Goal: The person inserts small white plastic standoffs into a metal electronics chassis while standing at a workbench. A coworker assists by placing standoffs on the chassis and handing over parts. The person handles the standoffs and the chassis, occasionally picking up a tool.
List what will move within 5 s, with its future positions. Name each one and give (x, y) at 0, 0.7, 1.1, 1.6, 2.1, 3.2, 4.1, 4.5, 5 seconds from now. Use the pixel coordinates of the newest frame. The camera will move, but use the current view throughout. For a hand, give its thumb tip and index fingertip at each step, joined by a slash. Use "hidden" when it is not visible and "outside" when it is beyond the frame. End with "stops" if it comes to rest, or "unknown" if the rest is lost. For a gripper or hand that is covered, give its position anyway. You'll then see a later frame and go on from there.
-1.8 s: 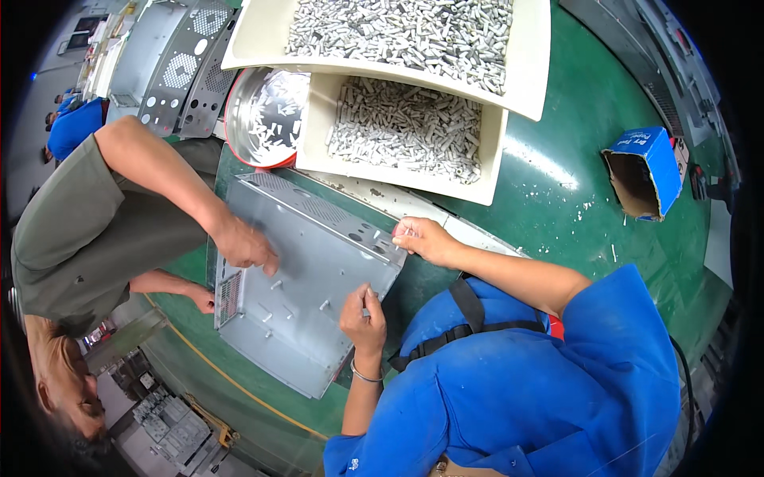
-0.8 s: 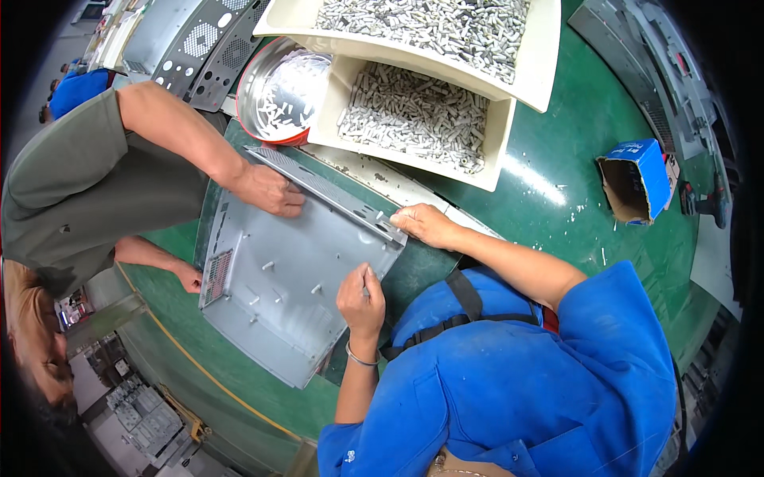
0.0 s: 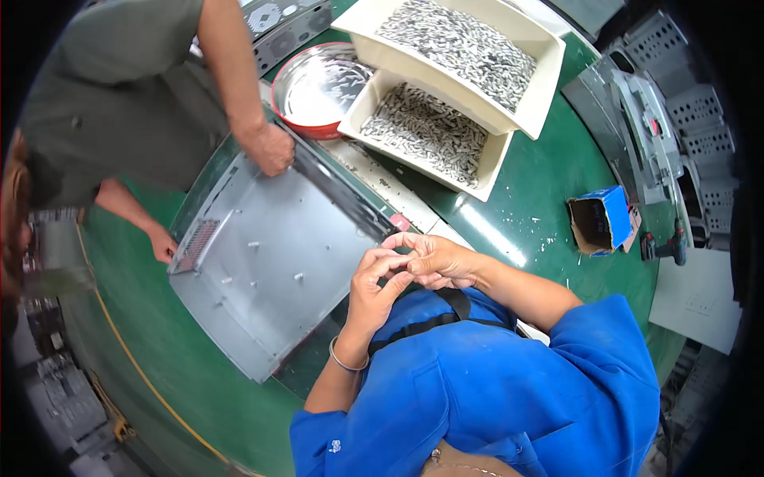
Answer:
left hand: (411, 272)/(409, 259) (333, 235)/(333, 230) (350, 208)/(347, 206) (360, 201)/(360, 199) (361, 199)/(365, 202) (363, 199)/(370, 203) (370, 240)/(369, 238) (375, 255)/(376, 254) (380, 258)/(380, 258)
right hand: (411, 261)/(389, 250) (399, 225)/(397, 225) (398, 227)/(396, 227) (403, 220)/(407, 230) (423, 213)/(423, 222) (426, 212)/(413, 212) (402, 218)/(398, 233) (423, 212)/(419, 223) (415, 207)/(408, 218)

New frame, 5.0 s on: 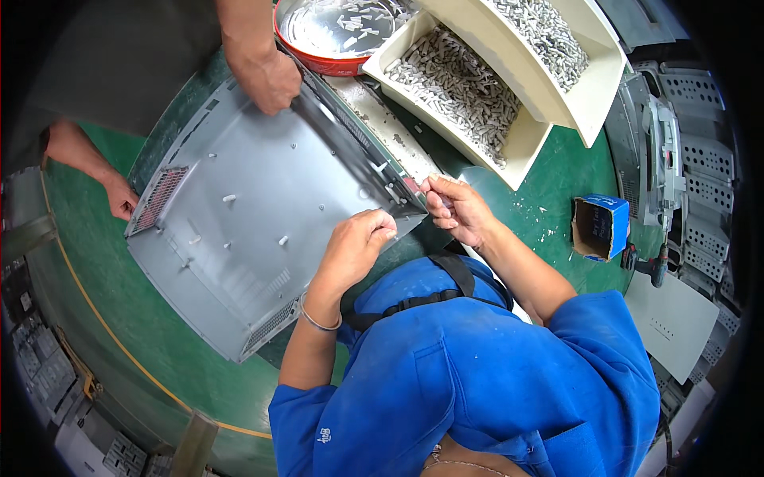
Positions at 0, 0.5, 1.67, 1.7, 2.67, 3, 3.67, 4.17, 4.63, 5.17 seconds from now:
gray metal electronics chassis: (270, 212) (270, 212) (270, 212) (270, 212) (260, 205) stops
left hand: (390, 231)/(388, 230) (394, 227)/(384, 232) (418, 220)/(411, 196) (418, 221)/(412, 198) (305, 80)/(301, 80) (305, 82)/(303, 82) (306, 82)/(305, 81) (307, 74)/(316, 81) (306, 71)/(317, 81) (401, 200)/(404, 190)
right hand: (435, 177)/(426, 188) (441, 179)/(426, 171) (415, 197)/(412, 225) (416, 196)/(415, 226) (430, 192)/(420, 213) unknown

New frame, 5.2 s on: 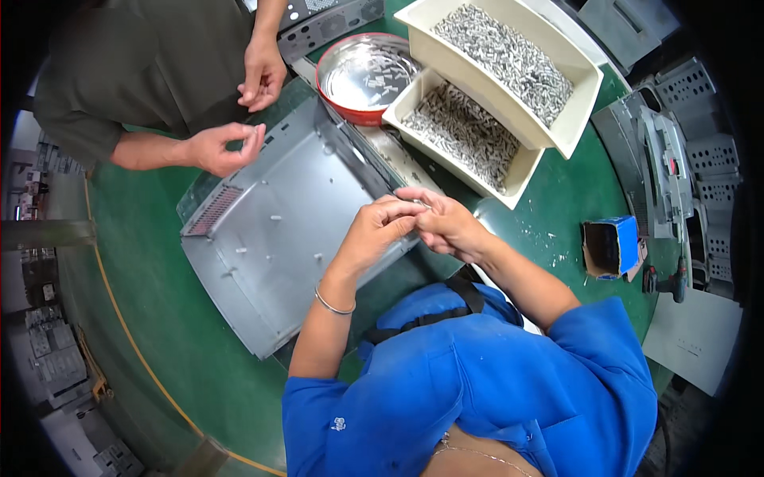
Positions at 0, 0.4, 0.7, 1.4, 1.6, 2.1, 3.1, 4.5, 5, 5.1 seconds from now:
left hand: (409, 213)/(413, 207) (376, 247)/(379, 246) (377, 266)/(377, 265) (378, 267)/(380, 265) (380, 267)/(381, 266) (387, 262)/(380, 267) (378, 264)/(378, 251) (328, 302)/(328, 302) (335, 301)/(333, 301) (335, 300)/(335, 299)
right hand: (416, 220)/(403, 200) (417, 213)/(403, 220) (430, 224)/(423, 231) (424, 222)/(417, 229) (424, 223)/(417, 230) (421, 231)/(412, 233) (394, 257)/(388, 254) (364, 298)/(359, 304) (365, 303)/(358, 298) (360, 306)/(353, 299)

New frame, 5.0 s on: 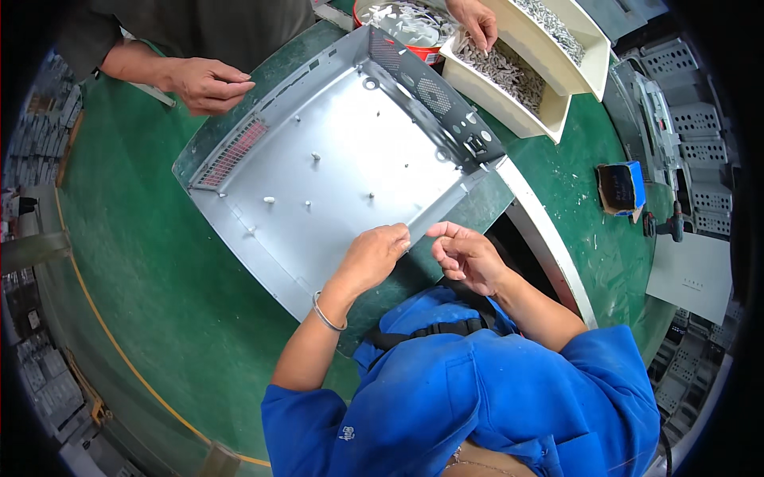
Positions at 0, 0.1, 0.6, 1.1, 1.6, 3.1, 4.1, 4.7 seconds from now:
left hand: (405, 243)/(399, 245) (404, 242)/(401, 242) (405, 271)/(405, 264) (361, 260)/(355, 259) (327, 283)/(322, 284) (287, 292)/(284, 292) (280, 312)/(278, 311) (293, 323)/(305, 303)
right hand: (444, 238)/(433, 234) (441, 241)/(428, 236) (410, 244)/(381, 245) (378, 252)/(373, 264) (315, 273)/(326, 278) (336, 302)/(346, 301) (341, 309)/(350, 293) (324, 361)/(316, 360)

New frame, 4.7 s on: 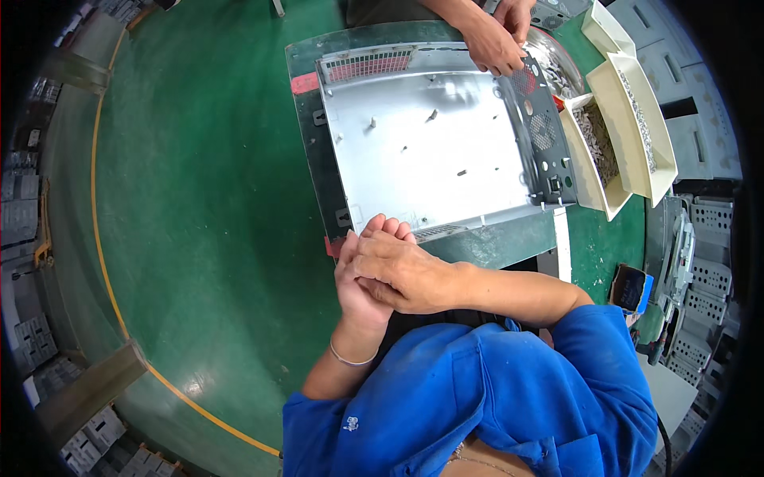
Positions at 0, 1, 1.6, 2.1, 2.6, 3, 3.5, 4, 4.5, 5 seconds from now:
handful of small white standoffs: hidden (331, 263) (331, 264) (333, 263) (339, 242) (312, 228) (321, 231) (329, 231) (337, 219) (338, 216)
small white plastic standoff: hidden hidden hidden hidden (349, 212) (335, 103) (328, 105) hidden hidden hidden
left hand: (349, 235)/(380, 219) (310, 234)/(323, 240) (319, 236)/(331, 222) (325, 233)/(342, 214) (334, 204)/(344, 182) (302, 203)/(314, 189) (314, 212)/(319, 199) (324, 209)/(327, 201) (329, 201)/(331, 196) (333, 197)/(332, 191)
right hand: (367, 286)/(359, 281) (350, 195)/(352, 186) (348, 195)/(351, 198) (355, 210)/(356, 210) (350, 216)/(349, 217) (338, 106)/(339, 112) (329, 103)/(329, 112) (325, 109)/(330, 120) (331, 110)/(332, 117) (330, 102)/(332, 118)

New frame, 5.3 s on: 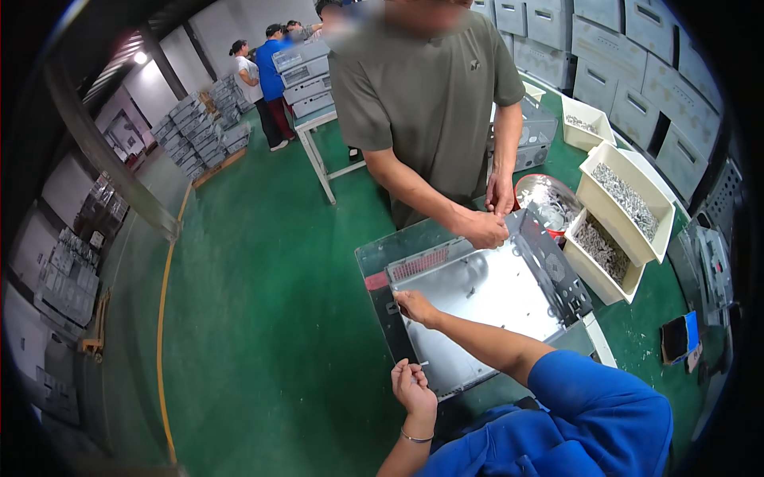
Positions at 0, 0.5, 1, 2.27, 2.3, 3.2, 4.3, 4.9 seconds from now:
handful of small white standoffs: (413, 380) (400, 379) (387, 377) (399, 395) (399, 394) (406, 417) hidden hidden
left hand: (403, 365)/(406, 361) (389, 357)/(404, 363) (373, 358)/(382, 359) (392, 382)/(394, 376) (393, 382)/(395, 376) (397, 403)/(403, 397) (437, 411)/(446, 416) (439, 412)/(442, 402)
right hand: (393, 293)/(398, 308) (398, 360)/(396, 363) (414, 274)/(415, 275) (405, 265)/(403, 267) (405, 265)/(402, 267) (426, 284)/(423, 283) (446, 420)/(447, 421) (444, 420)/(441, 416)

